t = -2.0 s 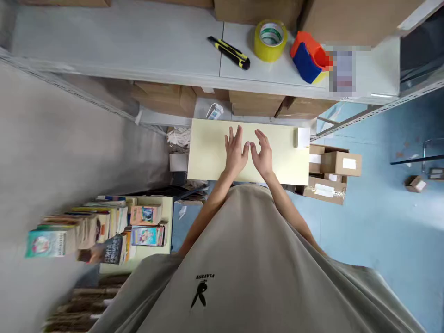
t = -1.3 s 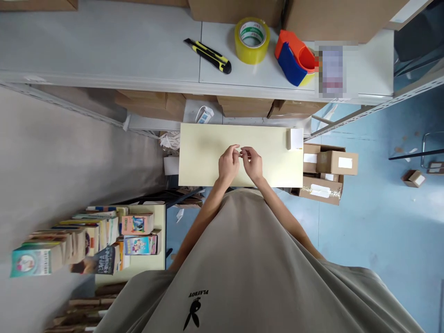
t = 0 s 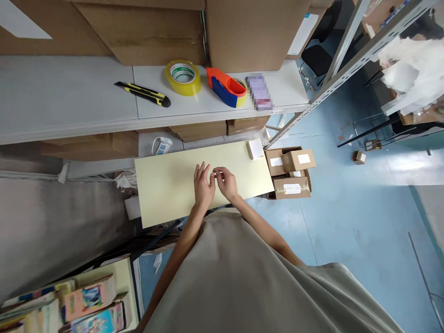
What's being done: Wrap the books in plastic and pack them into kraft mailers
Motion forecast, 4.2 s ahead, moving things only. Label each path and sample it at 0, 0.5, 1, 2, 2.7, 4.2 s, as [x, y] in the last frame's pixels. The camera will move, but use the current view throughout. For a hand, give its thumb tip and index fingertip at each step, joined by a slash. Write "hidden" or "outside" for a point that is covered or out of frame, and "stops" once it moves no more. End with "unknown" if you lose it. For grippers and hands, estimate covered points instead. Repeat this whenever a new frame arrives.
left hand: [211, 173]/[211, 165] [222, 171]/[223, 164] [227, 169]/[228, 162] [221, 175]/[220, 168] [148, 252]/[147, 238] outside
right hand: [215, 170]/[213, 172] [225, 170]/[226, 172] [230, 167]/[231, 169] [224, 174]/[227, 175] [151, 241]/[160, 234] unknown

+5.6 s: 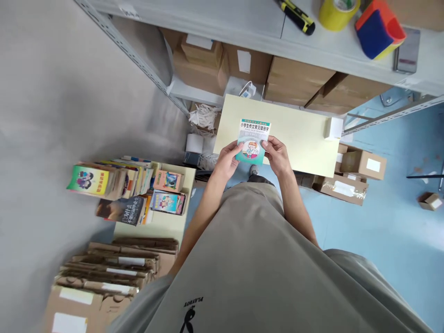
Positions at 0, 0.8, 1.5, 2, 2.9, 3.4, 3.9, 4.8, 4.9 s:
small teal and white book: [253, 142] [303, 108] [293, 98] [295, 104] [292, 107] [283, 104] [286, 114] [283, 119] [280, 117]
left hand: [244, 142]/[247, 142] [296, 118]/[283, 114] [293, 113]/[281, 108] [290, 109]/[280, 114] [285, 104]/[279, 113] [291, 110]/[281, 111] [281, 116]/[272, 113] [278, 121]/[272, 113] [279, 118]/[270, 119]
right hand: [262, 141]/[258, 139] [300, 111]/[290, 112] [290, 109]/[283, 105] [302, 106]/[286, 109] [302, 103]/[286, 109] [294, 106]/[285, 106] [298, 112]/[284, 115] [301, 113]/[289, 113] [297, 114]/[287, 117]

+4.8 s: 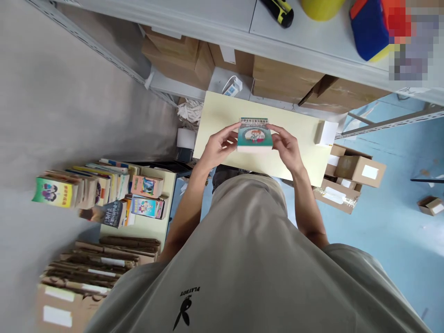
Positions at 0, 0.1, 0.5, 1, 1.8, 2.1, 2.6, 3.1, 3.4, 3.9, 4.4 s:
small teal and white book: [255, 135] [251, 133] [247, 130] [232, 129] [216, 110] stops
translucent white wrapping sheet: hidden hidden hidden hidden [209, 141] [209, 141] [209, 141] [209, 140] [208, 140] [189, 135] [166, 127]
left hand: [243, 142]/[242, 128] [245, 139]/[241, 135] [236, 123]/[234, 139] [223, 131]/[224, 124] [192, 135]/[193, 133] [194, 144]/[195, 141] [214, 144]/[213, 142] [226, 143]/[224, 143] [223, 144]/[223, 142] [200, 140]/[200, 139] [176, 136]/[172, 135]
right hand: [268, 135]/[262, 128] [263, 137]/[260, 132] [257, 124]/[257, 137] [236, 130]/[239, 127] [200, 115]/[201, 115] [194, 126]/[196, 126] [216, 137]/[217, 135] [222, 137]/[222, 137] [221, 135]/[221, 135] [197, 136]/[195, 136] [168, 123]/[160, 125]

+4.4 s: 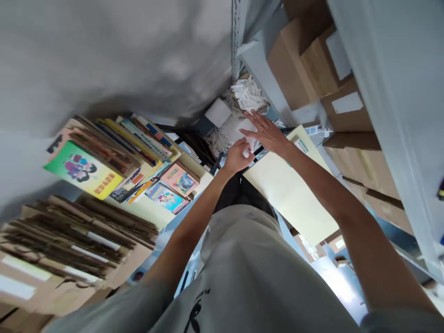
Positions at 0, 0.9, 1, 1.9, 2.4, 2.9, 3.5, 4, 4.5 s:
small teal and white book: [300, 145] [300, 145] [300, 145] [300, 145] [300, 145] [293, 151] [330, 170] [314, 208] [310, 204]
translucent white wrapping sheet: [241, 132] outside [439, 288] [294, 188] [291, 187] [290, 189] [293, 192] [291, 185] [291, 185]
left hand: [250, 154]/[250, 154] [399, 332]/outside outside [283, 193]/[287, 177] [282, 182]/[285, 178] [285, 152]/[284, 138] [326, 166]/[317, 159] [310, 201]/[303, 197] [308, 199]/[300, 194]
right hand: [252, 138]/[241, 132] outside/[435, 253] outside [326, 221]/[321, 211] [299, 194]/[296, 190] [283, 161]/[279, 166] [299, 172]/[291, 176] [317, 209]/[306, 203] [312, 209]/[309, 208]

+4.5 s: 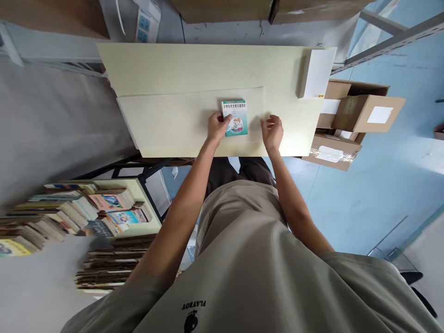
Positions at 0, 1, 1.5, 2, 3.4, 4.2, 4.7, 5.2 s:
small teal and white book: [235, 117] [232, 117] [230, 117] [224, 114] [203, 116] [195, 115] [195, 124] [195, 124]
translucent white wrapping sheet: [194, 120] [185, 121] [182, 123] [180, 121] [162, 116] [165, 119] [165, 126] [165, 126]
right hand: [260, 117]/[263, 118] [231, 119]/[232, 124] [232, 120]/[233, 121] [213, 126]/[215, 123] [197, 111]/[199, 100] [190, 129]/[186, 118] [112, 74]/[110, 44] unknown

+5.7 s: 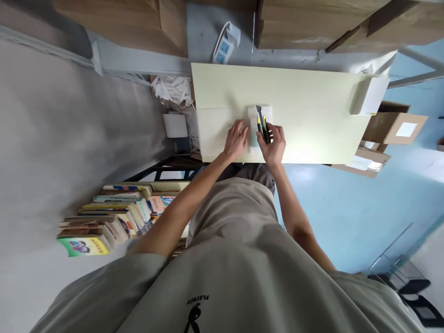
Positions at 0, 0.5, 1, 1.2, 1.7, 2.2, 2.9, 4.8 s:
small teal and white book: [259, 129] [259, 129] [259, 129] [259, 129] [259, 129] [259, 129] [259, 129] [293, 131]
translucent white wrapping sheet: [230, 130] [230, 130] [230, 130] [230, 130] [230, 130] [230, 130] [230, 130] [289, 123]
yellow and black utility knife: [262, 125] [251, 119] [250, 118] [249, 117] [248, 122] [248, 148] [270, 116] outside
left hand: [247, 139]/[251, 128] [247, 128]/[247, 117] [247, 130]/[249, 113] [247, 129]/[249, 113] [249, 123]/[250, 115] [249, 124]/[246, 112] [247, 132]/[254, 120] [289, 135]/[284, 130]
right hand: [260, 131]/[262, 121] [250, 126]/[252, 118] [250, 124]/[253, 115] [251, 126]/[251, 118] [251, 132]/[251, 125] [254, 160]/[250, 151] [270, 137]/[273, 121] [288, 130]/[294, 129]

